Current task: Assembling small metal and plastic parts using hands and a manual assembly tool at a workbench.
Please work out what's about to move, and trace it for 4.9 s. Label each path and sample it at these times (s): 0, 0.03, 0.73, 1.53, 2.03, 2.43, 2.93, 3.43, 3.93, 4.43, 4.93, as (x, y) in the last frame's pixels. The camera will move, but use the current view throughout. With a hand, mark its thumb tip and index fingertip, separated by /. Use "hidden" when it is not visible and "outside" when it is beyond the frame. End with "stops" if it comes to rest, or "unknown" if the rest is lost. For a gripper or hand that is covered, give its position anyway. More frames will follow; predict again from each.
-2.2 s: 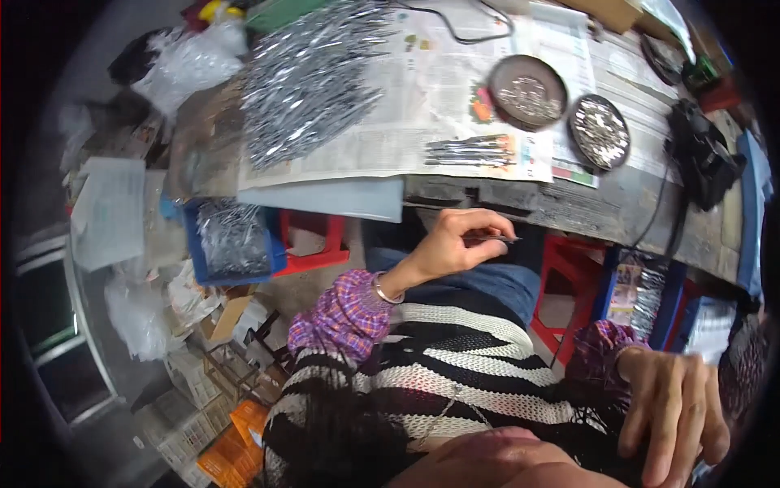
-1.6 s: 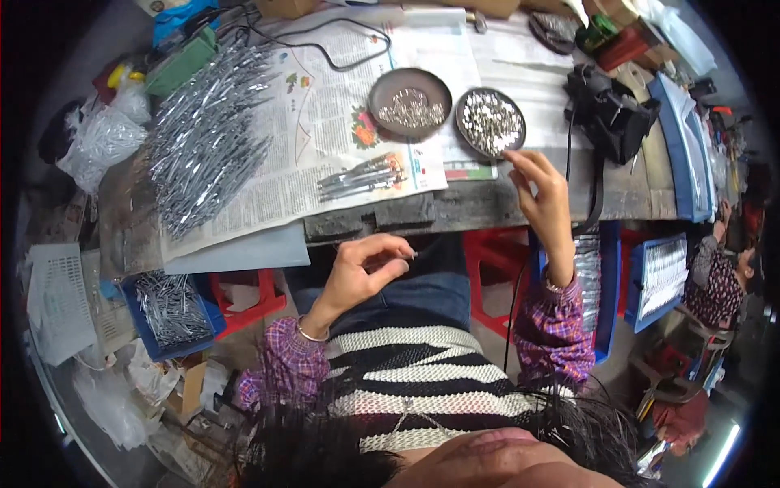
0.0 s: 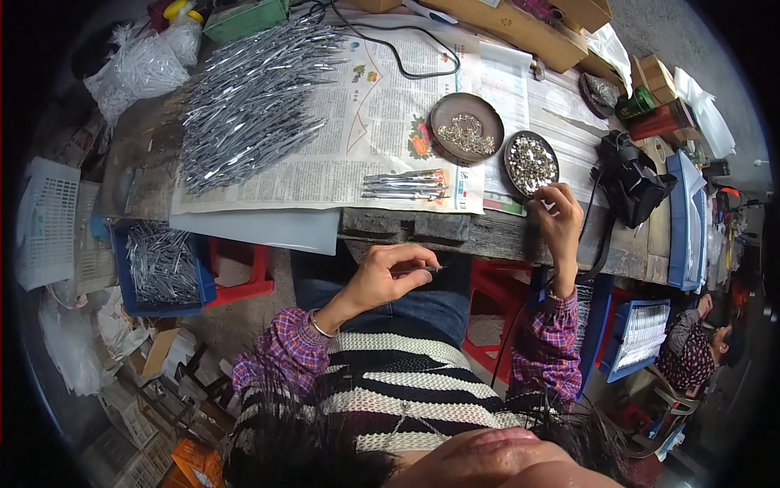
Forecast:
slim metal rod: (417, 268) (416, 269) (425, 253) (425, 254) (424, 254) (422, 255) (424, 252) (425, 252) (428, 259) (431, 267) (439, 277)
small silver cap: (533, 198) (531, 198) (443, 246) (448, 249) (446, 245) (444, 244) (442, 246) (440, 245) (442, 254) (444, 262) (453, 272)
left hand: (428, 278)/(433, 266) (428, 278)/(432, 266) (426, 261)/(434, 246) (433, 260)/(443, 249) (431, 257)/(440, 245) stops
right hand: (536, 203)/(539, 193) (536, 204)/(539, 195) (449, 254)/(450, 247) (450, 253)/(452, 242) (451, 247)/(447, 245) (451, 248)/(443, 249) (457, 239)/(457, 232) (469, 243)/(466, 241) (525, 232)/(511, 260) (479, 267)/(495, 241) (468, 273)/(491, 244)

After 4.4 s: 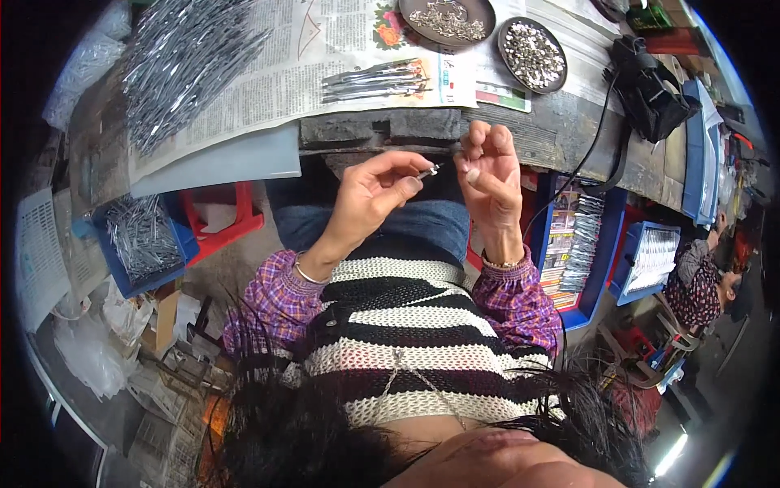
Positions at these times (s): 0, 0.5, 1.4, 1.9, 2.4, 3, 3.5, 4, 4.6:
slim metal rod: (418, 176) (428, 188) (425, 185) (427, 182) (420, 177) (420, 174) (416, 173) (408, 169) (393, 165)
small silver cap: (434, 170) (445, 181) (444, 177) (443, 174) (434, 170) (433, 167) (433, 165) (423, 160) (406, 155)
left hand: (419, 181)/(426, 166) (428, 194)/(438, 177) (428, 192)/(436, 177) (426, 186)/(434, 170) (420, 184)/(427, 167) (418, 182)/(426, 163) (421, 179)/(427, 163) (409, 176)/(418, 157) (391, 170)/(400, 153)
right hand: (477, 174)/(495, 142) (463, 182)/(490, 145) (462, 176)/(468, 164) (461, 171)/(483, 146) (539, 136)/(521, 167) (534, 135)/(516, 165) (455, 153)/(461, 140) (441, 192)/(447, 186) (445, 213)/(415, 199)

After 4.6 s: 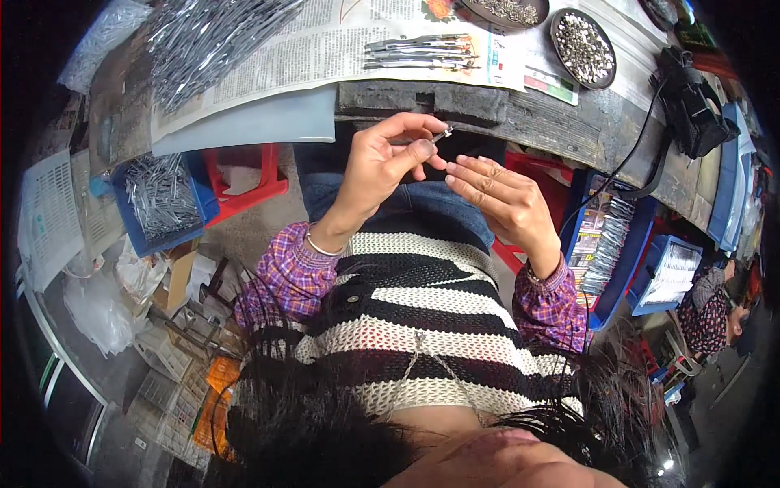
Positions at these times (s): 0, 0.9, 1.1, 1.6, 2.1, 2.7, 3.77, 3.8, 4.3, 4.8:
slim metal rod: (433, 140) (439, 142) (437, 144) (276, 121) (252, 128) (426, 38) hidden hidden hidden hidden
slim metal rod: hidden hidden hidden hidden hidden hidden hidden hidden (517, 156) (545, 161)
left hand: (431, 145)/(441, 128) (438, 146)/(448, 131) (438, 149)/(449, 134) (295, 105)/(299, 100) (267, 116)/(259, 124) (440, 38)/(442, 31) (286, 24)/(285, 18) (287, 23)/(286, 18) (495, 145)/(501, 133) (533, 161)/(536, 145)
right hand: (481, 197)/(453, 178) (480, 193)/(457, 172) (479, 195)/(459, 172) (476, 185)/(460, 174) (469, 180)/(450, 171) (475, 192)/(453, 183) (472, 183)/(443, 177) (473, 184)/(444, 176) (487, 153)/(488, 121) (519, 158)/(515, 143)

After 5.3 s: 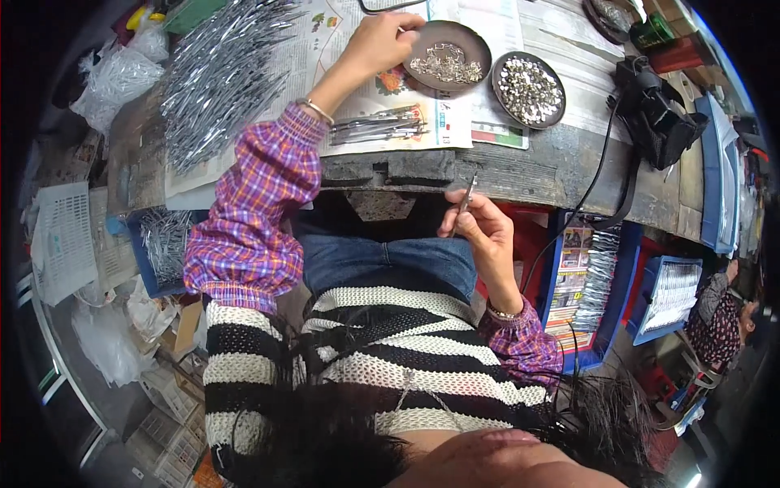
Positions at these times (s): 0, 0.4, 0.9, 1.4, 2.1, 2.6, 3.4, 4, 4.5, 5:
slim metal rod: (464, 204) (460, 201) (465, 202) (468, 203) (452, 204) (449, 203) (439, 204) (401, 192) (402, 195) (421, 181)
tiny metal pin: hidden hidden (453, 67) (445, 134) (447, 181) (445, 180) (430, 182) hidden hidden hidden
small silver cap: hidden hidden hidden hidden hidden hidden hidden hidden (518, 112) (449, 173)
left hand: (414, 33)/(421, 20) (442, 70)/(444, 58) (447, 66)/(448, 63) (438, 136)/(438, 131) (439, 182)/(438, 174) (438, 187)/(439, 170) (432, 190)/(437, 183) (419, 194)/(416, 185) (420, 198)/(417, 189) (421, 190)/(427, 174)
right hand: (461, 214)/(449, 194) (461, 206)/(444, 188) (468, 205)/(451, 191) (475, 198)/(453, 183) (450, 212)/(443, 190) (449, 217)/(440, 195) (457, 212)/(452, 195) (523, 132)/(517, 113) (523, 123)/(524, 113) (459, 176)/(455, 170)

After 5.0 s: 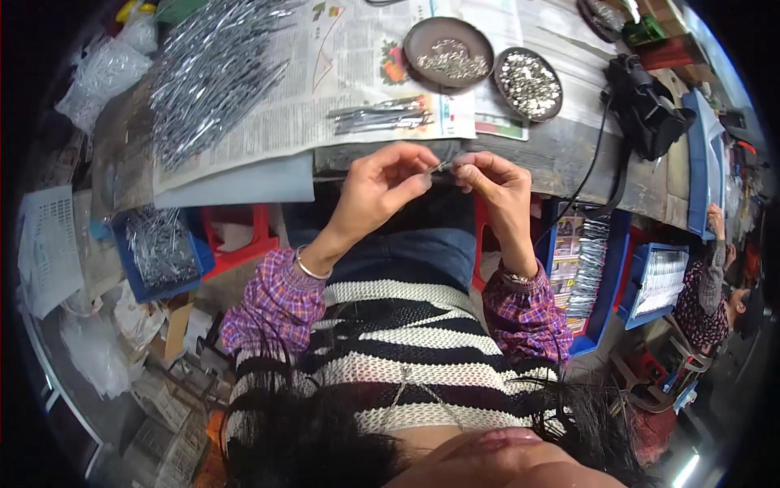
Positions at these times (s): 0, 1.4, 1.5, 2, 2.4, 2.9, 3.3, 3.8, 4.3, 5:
slim metal rod: (427, 172) (426, 183) (425, 184) (419, 186) (422, 187) (424, 185) (421, 187) (277, 175) (245, 193) (338, 178)
small silver cap: (452, 165) (447, 175) (447, 175) (439, 180) (442, 180) (444, 177) (444, 179) hidden hidden (352, 166)
left hand: (427, 181)/(432, 165) (427, 189)/(437, 176) (426, 189)/(437, 176) (424, 194)/(435, 180) (428, 194)/(436, 182) (428, 193)/(438, 179) (427, 192)/(435, 178) (291, 171)/(293, 166) (258, 180)/(253, 187) (343, 180)/(348, 165)
right hand: (463, 168)/(458, 162) (445, 181)/(444, 179) (445, 181)/(444, 179) (446, 181)/(437, 188) (449, 180)/(448, 172) (447, 180)/(451, 166) (443, 186)/(443, 186) (451, 184)/(447, 187) (438, 183)/(435, 187) (405, 197)/(402, 188)

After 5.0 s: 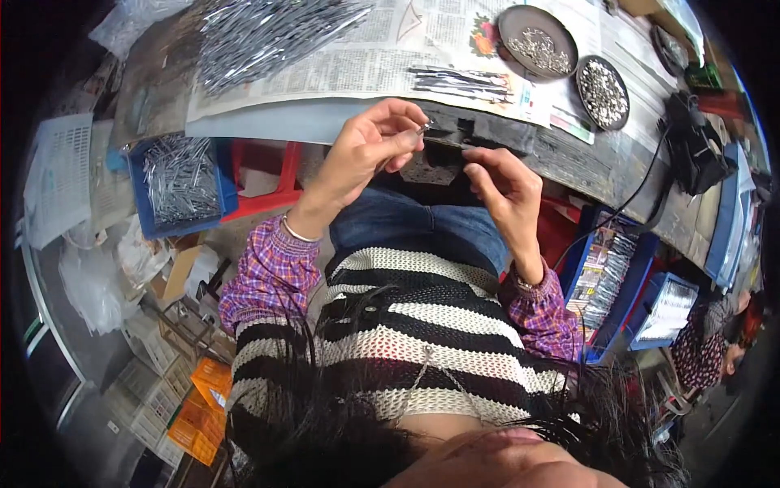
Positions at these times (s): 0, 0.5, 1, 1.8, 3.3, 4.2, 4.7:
slim metal rod: (411, 132) (450, 155) (468, 146) (466, 95) (477, 156) stops
small silver cap: (428, 123) (468, 152) (487, 145) (491, 96) (503, 158) stops
left hand: (416, 135)/(424, 122) (449, 161)/(459, 147) (463, 148)/(478, 139) (468, 104)/(485, 94) (479, 161)/(496, 150) (474, 164)/(488, 149) (471, 165)/(491, 155)
right hand: (472, 168)/(470, 158) (466, 161)/(469, 155) (485, 160)/(479, 152) (484, 162)/(476, 152) (493, 168)/(499, 153) stops

